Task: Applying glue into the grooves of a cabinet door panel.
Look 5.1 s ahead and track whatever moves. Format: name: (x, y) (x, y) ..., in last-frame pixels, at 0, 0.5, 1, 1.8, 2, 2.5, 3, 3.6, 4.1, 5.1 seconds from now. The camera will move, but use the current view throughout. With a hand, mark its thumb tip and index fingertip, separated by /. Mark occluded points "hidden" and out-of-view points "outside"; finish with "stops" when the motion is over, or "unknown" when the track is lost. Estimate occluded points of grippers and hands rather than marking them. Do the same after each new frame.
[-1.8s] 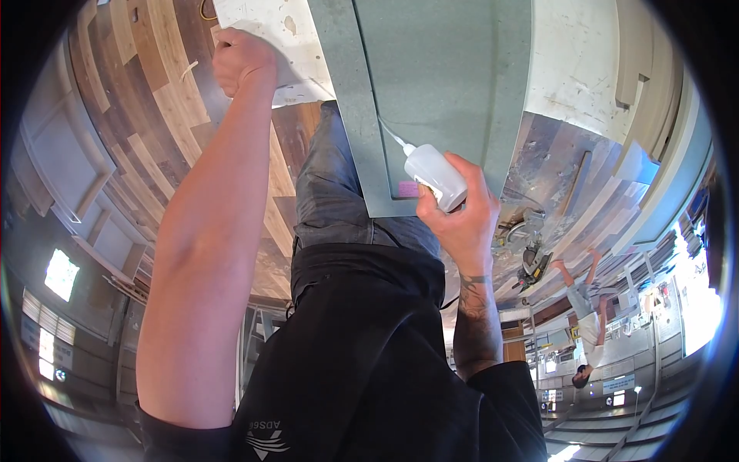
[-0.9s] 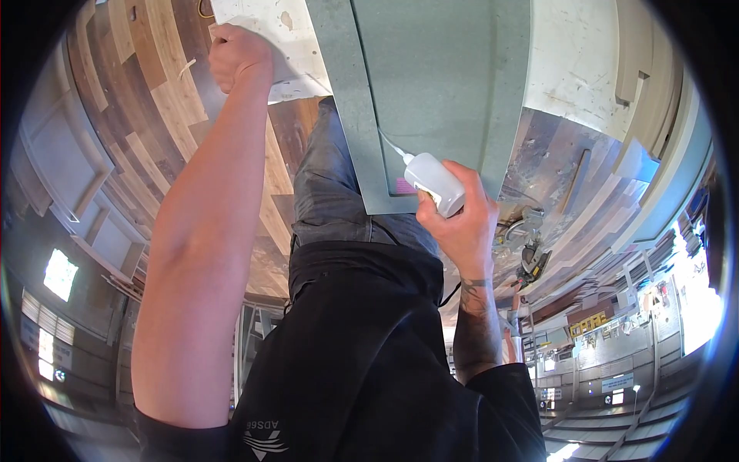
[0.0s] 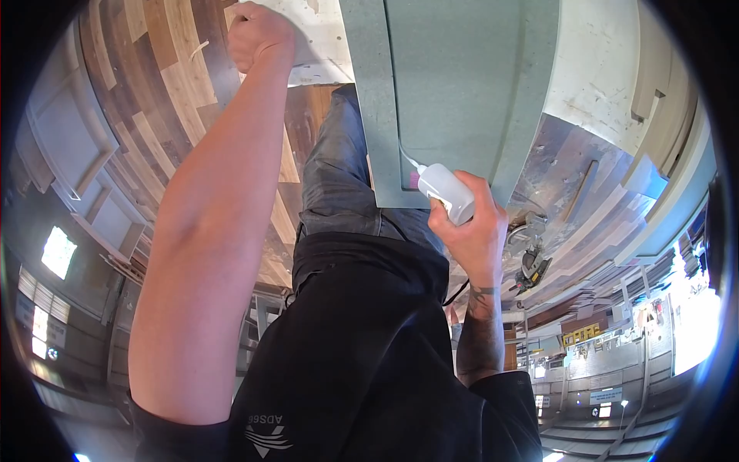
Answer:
white glue bottle with thin nozzle: (446, 193) (444, 201) (444, 208) (442, 215) (444, 216) (442, 219) (489, 216) (522, 193) (509, 172) (533, 100)
wide green cabinet door panel with pink labels: (454, 64) (454, 64) (454, 64) (454, 64) (454, 64) (454, 64) (454, 64) outside outside outside
left hand: (241, 3)/(255, 14) outside/(248, 17) outside/(248, 15) outside/(248, 14) outside/(250, 13) outside/(251, 15) (260, 5)/(257, 14) (358, 85)/(368, 91) outside unknown
right hand: (437, 200)/(457, 175) (435, 208)/(454, 182) (436, 214)/(455, 190) (436, 224)/(453, 200) (436, 225)/(453, 201) (436, 226)/(452, 204) (483, 223)/(491, 206) (508, 214)/(528, 180) (487, 189)/(514, 150) (518, 104)/(535, 89)

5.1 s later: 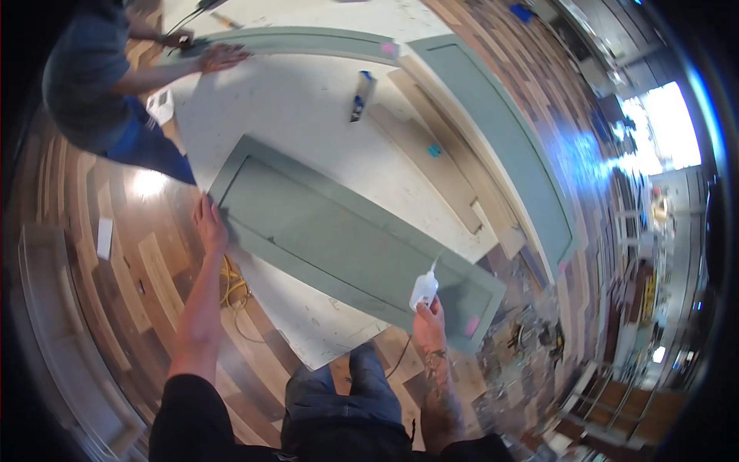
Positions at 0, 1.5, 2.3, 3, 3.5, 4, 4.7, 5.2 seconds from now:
white glue bottle with thin nozzle: (424, 292) (311, 230) (315, 221) (316, 223) (321, 224) (325, 226) (329, 226) (331, 227)
wide green cabinet door panel with pink labels: (344, 243) (345, 268) (338, 265) (339, 268) stops
left hand: (211, 204)/(202, 193) (255, 268)/(231, 262) stops
right hand: (418, 303)/(422, 284) (314, 232)/(311, 231) (321, 215)/(317, 225) (319, 217)/(318, 227) (324, 219)/(323, 227) (328, 220)/(327, 227) (332, 219)/(330, 227) (334, 221)/(333, 230)

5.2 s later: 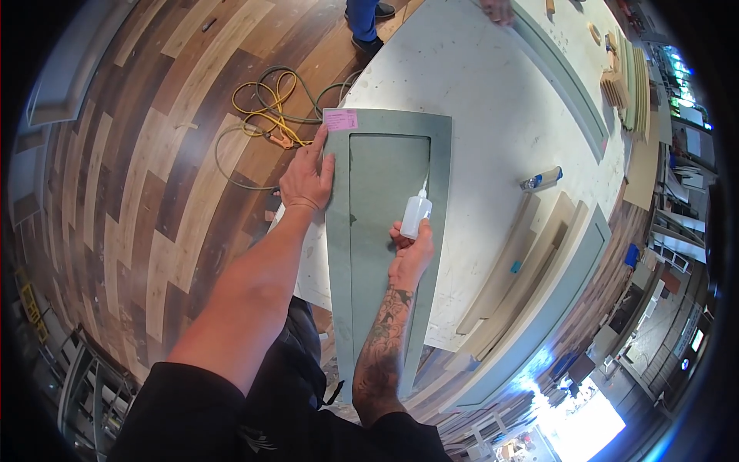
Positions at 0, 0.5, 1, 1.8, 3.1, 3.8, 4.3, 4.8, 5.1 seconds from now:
white glue bottle with thin nozzle: (416, 216) (414, 220) (412, 223) (404, 216) (401, 218) (406, 225) (396, 221) (399, 217) (390, 204)
wide green cabinet door panel with pink labels: (382, 251) (385, 253) (383, 252) (381, 267) (382, 269) (381, 250) (377, 257) (382, 257) (372, 264)
left hand: (331, 157)/(322, 125) (331, 157)/(322, 126) (330, 155)/(321, 124) (327, 153)/(318, 122) (326, 155)/(317, 124) (327, 151)/(319, 123) (320, 153)/(310, 124) (330, 150)/(326, 120) (316, 144)/(307, 112)
right hand: (427, 219)/(411, 217) (424, 223)/(410, 219) (422, 227)/(407, 223) (413, 220)/(397, 221) (410, 222)/(395, 221) (419, 229)/(403, 226) (406, 226)/(387, 228) (403, 220)/(390, 219) (401, 211)/(382, 213)

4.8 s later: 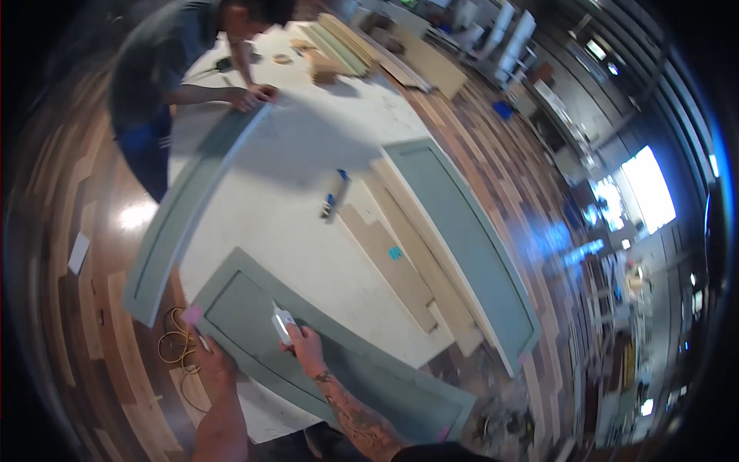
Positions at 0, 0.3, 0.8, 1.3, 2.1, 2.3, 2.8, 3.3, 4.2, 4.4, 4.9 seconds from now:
white glue bottle with thin nozzle: (284, 326) (266, 326) (281, 327) (287, 333) (294, 331) (292, 330) (289, 325) (294, 328) (298, 332) (300, 331) (307, 335)
wide green cabinet door panel with pink labels: (312, 356) (316, 366) (305, 360) (305, 362) (295, 354) stops
right hand: (285, 324)/(284, 333) (272, 323)/(273, 335) (283, 324)/(285, 334) (289, 329)/(289, 338) (296, 327)/(297, 336) (294, 325)/(296, 334) (291, 320)/(293, 329) (296, 322)/(298, 333) (300, 327)/(303, 336) (302, 327)/(305, 336) (309, 331)/(312, 340)

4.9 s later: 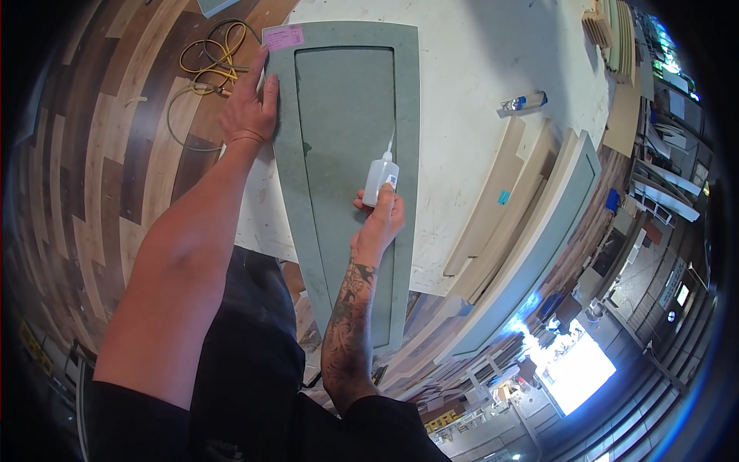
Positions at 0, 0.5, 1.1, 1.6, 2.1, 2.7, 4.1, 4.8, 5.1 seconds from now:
white glue bottle with thin nozzle: (381, 182) (379, 187) (380, 194) (380, 202) (377, 212) (372, 221) (363, 232) (364, 241) (363, 246)
wide green cabinet door panel with pink labels: (350, 180) (348, 180) (352, 179) (349, 175) (348, 177) (340, 177) (335, 186) stops
right hand: (390, 183)/(377, 190) (387, 189)/(377, 193) (389, 196)/(376, 201) (389, 203)/(378, 208) (384, 213)/(376, 217) (378, 223)/(368, 226) (367, 236)/(360, 238) (367, 245)/(359, 245) (367, 249)/(358, 249)

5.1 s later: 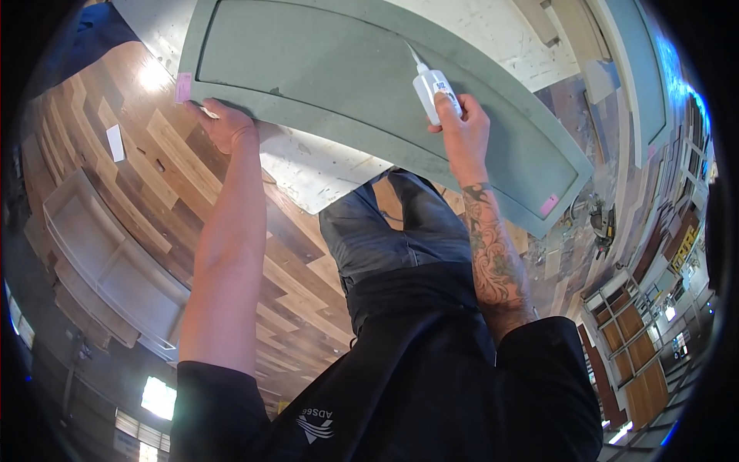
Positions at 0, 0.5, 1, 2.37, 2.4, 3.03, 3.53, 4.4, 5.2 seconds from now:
white glue bottle with thin nozzle: (436, 96) (427, 93) (429, 90) (450, 108) (450, 108) (457, 115) (465, 121) hidden (480, 132)
right hand: (439, 95)/(440, 103) (428, 94)/(432, 101) (431, 90)/(434, 98) (451, 107)/(452, 113) (452, 107)/(453, 114) (461, 115)/(462, 122) (470, 121)/(468, 129) unknown

